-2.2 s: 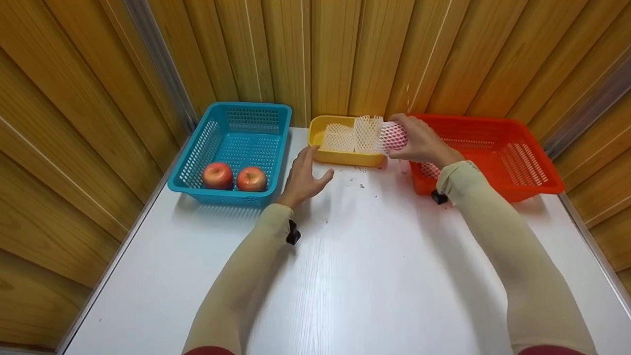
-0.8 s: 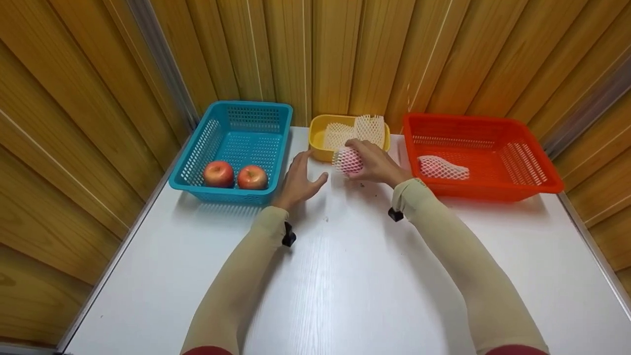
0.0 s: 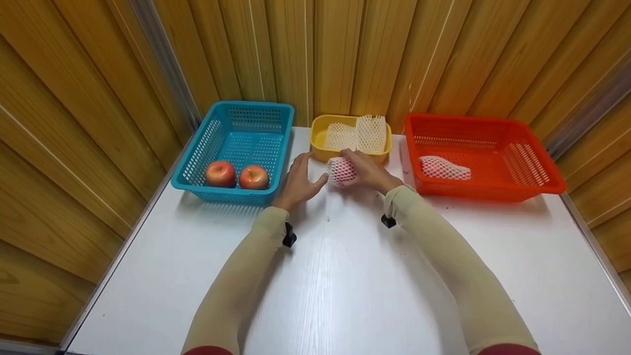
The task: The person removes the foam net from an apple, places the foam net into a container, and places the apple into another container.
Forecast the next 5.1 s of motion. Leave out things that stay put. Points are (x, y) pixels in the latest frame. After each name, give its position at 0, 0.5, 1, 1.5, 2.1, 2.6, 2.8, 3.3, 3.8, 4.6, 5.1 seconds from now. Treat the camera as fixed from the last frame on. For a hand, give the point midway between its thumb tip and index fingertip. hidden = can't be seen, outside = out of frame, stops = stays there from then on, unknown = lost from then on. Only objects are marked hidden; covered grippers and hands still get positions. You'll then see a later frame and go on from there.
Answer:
white foam net sleeve: (341, 171) (341, 172) (342, 173) (342, 173) (343, 172) (343, 168) (342, 168) (345, 169) (351, 170) (357, 169) (357, 170)
left hand: (325, 166) (326, 168) (324, 166) (334, 169) (335, 170) (333, 170) (332, 169) (335, 167) (344, 169) (357, 170) (355, 169)
right hand: (344, 174) (345, 175) (345, 175) (344, 175) (345, 175) (348, 174) (350, 173) (356, 173) (363, 177) (371, 181) (373, 181)

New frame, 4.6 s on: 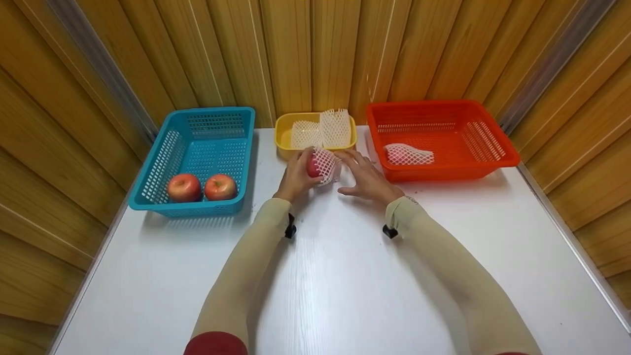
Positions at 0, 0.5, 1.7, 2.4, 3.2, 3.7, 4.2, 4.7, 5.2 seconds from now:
deep red apple: (317, 165) (317, 166) (304, 172) (298, 175) stops
white foam net sleeve: (325, 165) (326, 166) (313, 170) (307, 172) (307, 170) (313, 155) (313, 140) (302, 125) (303, 118)
left hand: (325, 166) (323, 166) (310, 176) (305, 176) stops
right hand: (340, 175) (343, 176) (326, 171) (320, 172) (322, 165) (323, 149) (320, 135) (316, 127) (314, 120)

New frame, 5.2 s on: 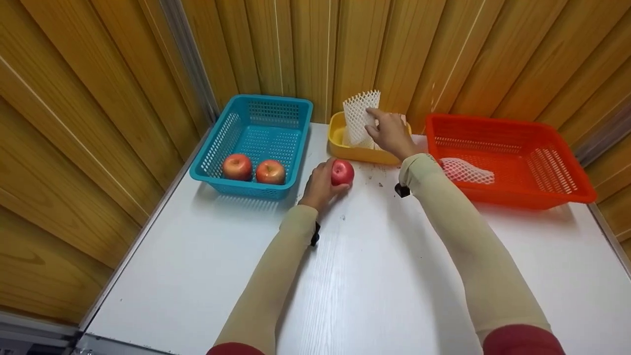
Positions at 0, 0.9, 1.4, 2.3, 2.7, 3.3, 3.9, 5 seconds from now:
right hand: (371, 121) (363, 123) (360, 131) (358, 136) (348, 146) (351, 147) (355, 147) (361, 149)

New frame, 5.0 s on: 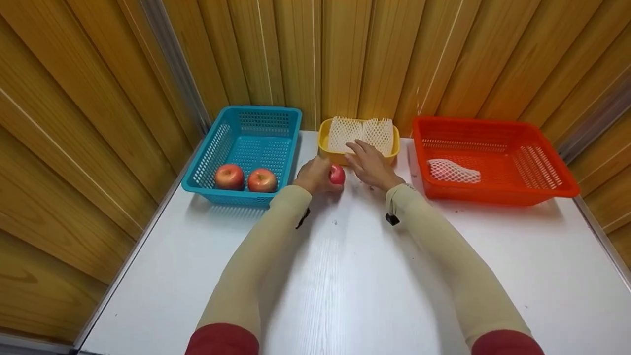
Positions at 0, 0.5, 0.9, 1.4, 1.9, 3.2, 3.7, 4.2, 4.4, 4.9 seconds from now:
deep red apple: (336, 176) (332, 164) (321, 147) (305, 135) (292, 130) (262, 128) (260, 132) (264, 138) (263, 140) (268, 147)
left hand: (345, 174) (338, 168) (328, 153) (313, 141) (300, 136) (271, 132) (268, 135) (270, 138) (271, 141) (275, 148)
right hand: (351, 154) (351, 156) (346, 156) (337, 159) (323, 161) (287, 168) (286, 173) stops

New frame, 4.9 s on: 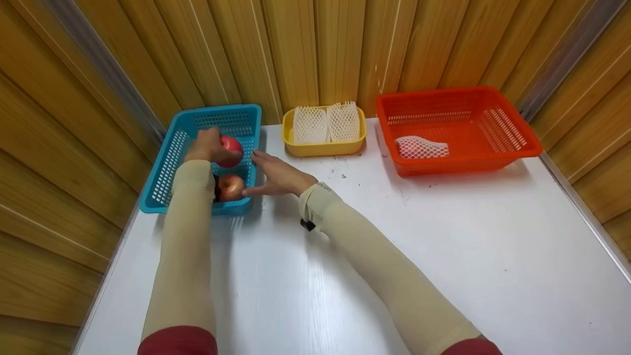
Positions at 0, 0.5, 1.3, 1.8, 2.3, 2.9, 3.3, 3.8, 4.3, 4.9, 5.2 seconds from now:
deep red apple: (229, 150) (237, 158) (241, 163) (241, 164) (242, 163) (241, 164) stops
left hand: (237, 151) (242, 159) (246, 166) (246, 166) (247, 166) (247, 167) (247, 166) (245, 166) (243, 148) (249, 131) (251, 127)
right hand: (251, 177) (249, 177) (249, 177) (250, 177) (249, 177) (250, 177) (250, 177) (251, 176) (263, 168) (293, 144) (304, 135)

